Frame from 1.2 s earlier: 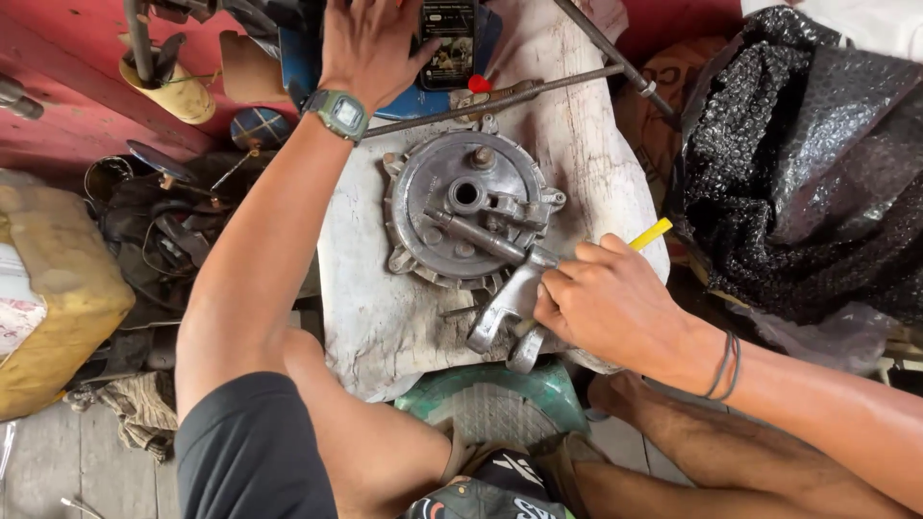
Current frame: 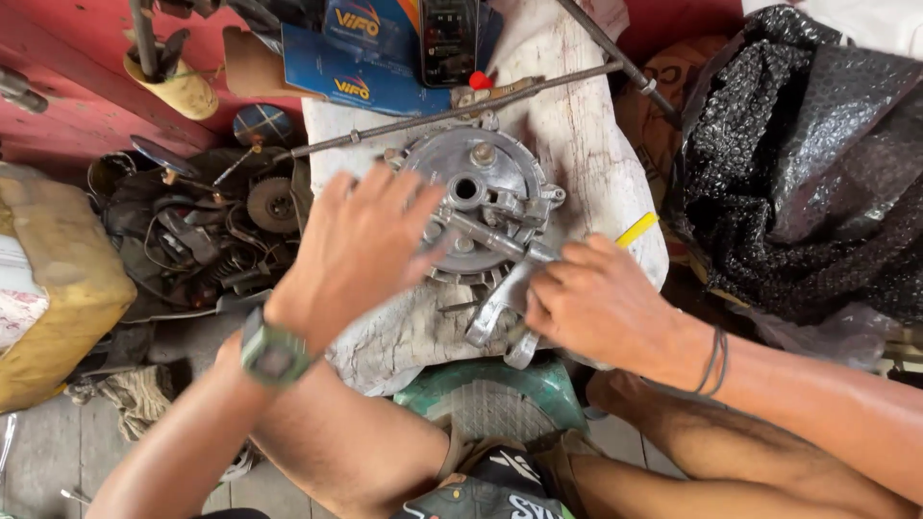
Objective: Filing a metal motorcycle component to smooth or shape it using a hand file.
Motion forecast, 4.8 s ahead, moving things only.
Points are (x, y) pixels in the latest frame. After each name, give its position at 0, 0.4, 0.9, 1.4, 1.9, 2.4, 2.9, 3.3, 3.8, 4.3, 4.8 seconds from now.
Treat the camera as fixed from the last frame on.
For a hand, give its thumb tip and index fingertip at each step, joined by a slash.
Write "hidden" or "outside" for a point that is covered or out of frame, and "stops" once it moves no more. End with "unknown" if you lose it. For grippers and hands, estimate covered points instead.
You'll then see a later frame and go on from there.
hand file with yellow handle: (594, 261) (603, 228) (603, 232) (596, 235) (615, 233) (613, 229) (609, 235) (599, 246) (607, 238) (608, 220) (608, 223)
left hand: (451, 223)/(433, 179) (546, 390)/(465, 304) (546, 356)/(488, 289) (541, 350)/(490, 289) (546, 351)/(492, 297) stops
right hand: (533, 296)/(550, 296) (556, 249)/(577, 256) (557, 250)/(576, 262) (543, 248)/(574, 266) (554, 250)/(588, 263) (548, 256)/(586, 263) (545, 267)/(582, 272) (534, 276)/(574, 284) (545, 261)/(578, 275) (547, 242)/(584, 258) (552, 238)/(589, 259)

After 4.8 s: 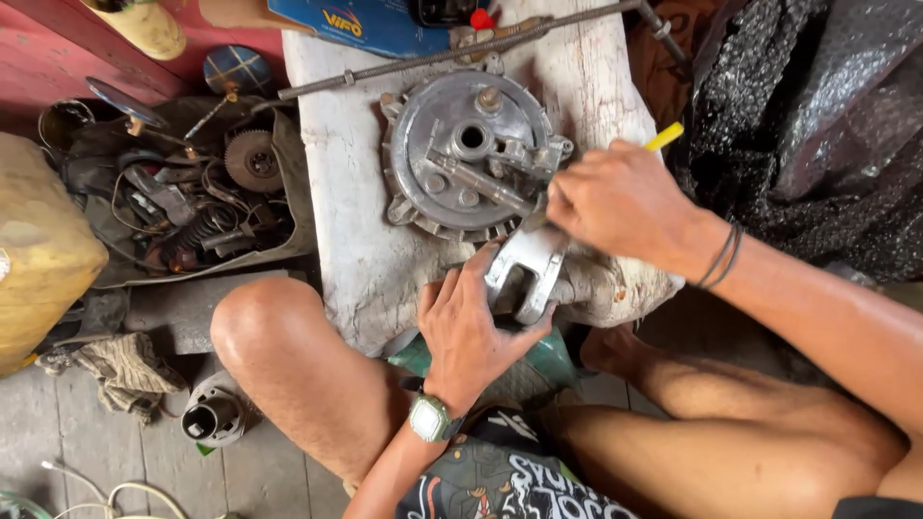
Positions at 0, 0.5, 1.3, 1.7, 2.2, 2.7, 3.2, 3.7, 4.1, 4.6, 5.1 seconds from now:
hand file with yellow handle: (610, 172) (607, 169) (607, 179) (599, 188) (598, 189) (597, 195) (590, 202) (589, 200) (598, 187) (606, 174) (602, 172)
right hand: (553, 187)/(588, 210) (552, 186)/(588, 210) (535, 214)/(577, 217) (536, 222)/(577, 221) (537, 219)/(575, 223) (533, 230)/(575, 234) (531, 228)/(574, 239) (531, 227)/(572, 235) (535, 222)/(571, 220) (542, 207)/(582, 216) (550, 203)/(579, 213)

